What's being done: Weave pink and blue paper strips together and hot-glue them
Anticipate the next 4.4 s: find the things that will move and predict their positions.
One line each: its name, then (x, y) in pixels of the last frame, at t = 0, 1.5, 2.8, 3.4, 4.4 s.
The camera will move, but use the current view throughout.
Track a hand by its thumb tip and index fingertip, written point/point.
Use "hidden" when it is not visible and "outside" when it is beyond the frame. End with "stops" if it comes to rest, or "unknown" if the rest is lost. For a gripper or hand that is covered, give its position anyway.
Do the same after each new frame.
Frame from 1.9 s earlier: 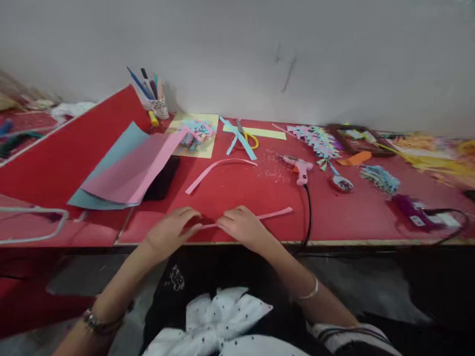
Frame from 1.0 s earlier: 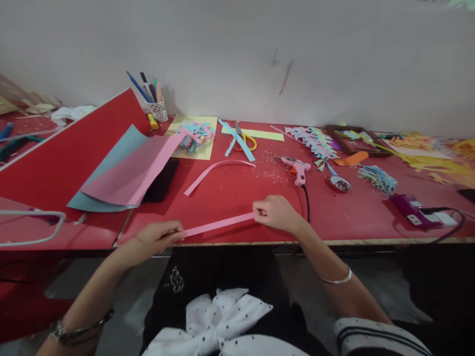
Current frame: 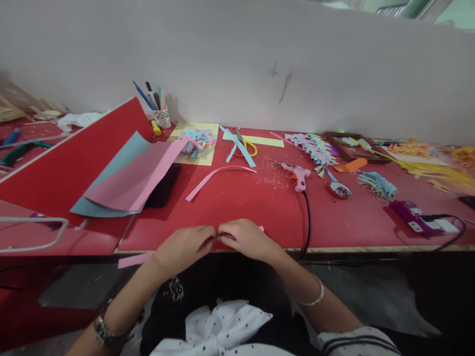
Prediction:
pink paper strip: (215, 236) (242, 222) (217, 223) (216, 225) (211, 226)
left hand: (207, 237)/(208, 242) (167, 215)/(171, 219) (208, 223)/(205, 228) (202, 217)/(196, 230) (214, 222)/(193, 240)
right hand: (217, 238)/(222, 244) (251, 221)/(254, 228) (244, 221)/(240, 215) (243, 226)/(250, 238) (287, 210)/(288, 218)

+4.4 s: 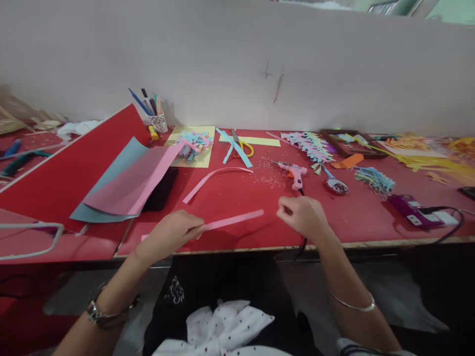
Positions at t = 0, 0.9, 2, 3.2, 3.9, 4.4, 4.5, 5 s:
pink paper strip: (208, 226) (225, 185) (230, 227) (226, 230) (225, 225) (231, 223) (231, 225) (235, 218)
left hand: (211, 222)/(191, 242) (183, 209)/(186, 204) (232, 189)/(225, 198) (221, 161)/(217, 178) (213, 159)/(210, 178) (226, 172)/(220, 184) (225, 170)/(220, 183) (227, 171)/(229, 184)
right hand: (283, 208)/(285, 217) (259, 208)/(260, 219) (225, 172)/(229, 176) (226, 169)/(228, 179) (223, 172)/(225, 181) (222, 169)/(227, 178) (223, 170)/(226, 179) (230, 166)/(232, 177)

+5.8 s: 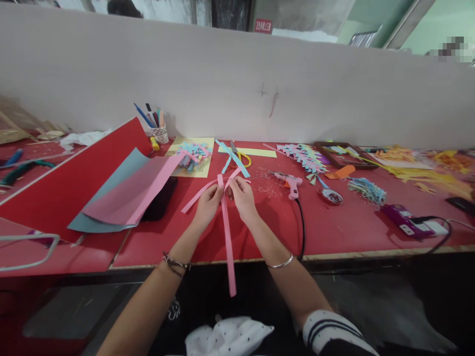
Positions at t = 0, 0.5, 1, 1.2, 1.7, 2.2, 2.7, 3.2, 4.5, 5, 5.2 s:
pink paper strip: (227, 227) (221, 220) (223, 215) (224, 216) (232, 216) (225, 215) (226, 215) (227, 213) (224, 210) (226, 203) (224, 204)
left hand: (227, 184)/(222, 198) (217, 180)/(217, 194) (224, 185)/(220, 198) (219, 182)/(217, 196) (230, 188)/(225, 202) (223, 187)/(217, 200) (232, 191)/(230, 205) (229, 190)/(222, 208) (221, 189)/(217, 206) (227, 192)/(224, 207) (222, 189)/(219, 206)
right hand: (229, 180)/(231, 190) (225, 187)/(228, 196) (228, 186)/(228, 195) (228, 188)/(231, 199) (229, 188)/(233, 200) (229, 191)/(233, 200) (236, 188)/(238, 199) (231, 191)/(233, 202) (227, 195)/(232, 207) stops

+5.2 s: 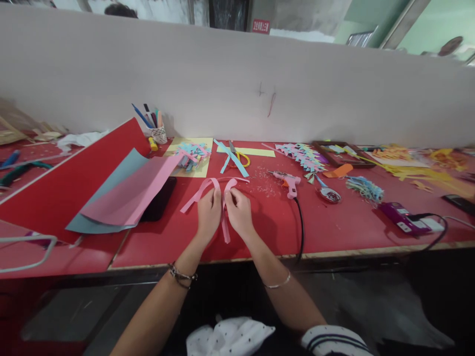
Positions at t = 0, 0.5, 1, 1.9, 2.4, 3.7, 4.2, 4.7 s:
pink paper strip: (223, 203) (224, 190) (223, 188) (215, 185) (221, 189) (220, 186) (221, 190) (222, 190)
left hand: (220, 188)/(218, 205) (225, 190)/(221, 207) (226, 192)/(222, 207) (218, 187)/(218, 203) (225, 194)/(222, 210) (223, 190)/(218, 209) (227, 195)/(219, 209) (231, 194)/(223, 209)

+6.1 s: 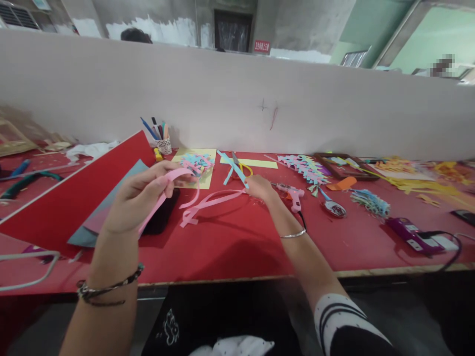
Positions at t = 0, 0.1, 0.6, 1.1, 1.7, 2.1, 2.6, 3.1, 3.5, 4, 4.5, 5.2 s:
pink paper strip: (174, 175) (180, 175) (209, 195) (218, 206) stops
narrow pink paper strip: (215, 201) (218, 216) stops
long blue paper strip: (237, 170) (237, 170) (237, 170) (234, 167) (240, 167) (238, 166) (213, 197) (233, 242) (232, 242) (236, 247) (223, 248) (223, 247)
left hand: (171, 177)/(168, 198) (171, 181)/(170, 201) (186, 199)/(175, 214) (220, 249)/(232, 240) (215, 236)/(220, 223) (216, 237)/(222, 222) (220, 230)/(222, 208) (226, 253)/(231, 244) (229, 250)/(231, 241) (228, 251)/(230, 252) (213, 250)/(212, 256) (206, 249)/(199, 258)
right hand: (243, 191)/(239, 189) (238, 200)/(230, 181) (231, 193)/(235, 197) (240, 176)/(245, 171) (249, 167)/(247, 164) (245, 178)/(246, 178) (238, 199)/(237, 203) (256, 236)/(254, 241) (247, 242)/(243, 247) (235, 253)/(233, 252) (224, 251)/(225, 254) (222, 244)/(228, 248)

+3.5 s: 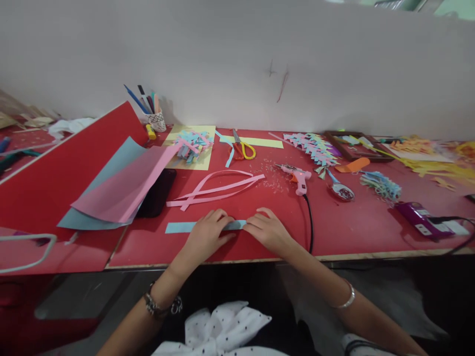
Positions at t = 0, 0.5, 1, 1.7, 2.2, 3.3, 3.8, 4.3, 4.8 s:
long blue paper strip: (232, 225) (235, 230) (221, 229) (219, 227) (218, 228) (213, 229) stops
left hand: (229, 233)/(231, 224) (228, 234)/(230, 235) (212, 234)/(211, 239) (205, 232)/(198, 241) (191, 235)/(188, 242) (201, 236)/(200, 241) (196, 234)/(191, 244) (195, 232)/(190, 242) (187, 236)/(193, 231)
right hand: (247, 226)/(244, 230) (235, 236)/(233, 235) (224, 235)/(224, 237) (222, 227)/(228, 231) (223, 227)/(227, 232) (215, 234)/(219, 238) (213, 232)/(220, 235) stops

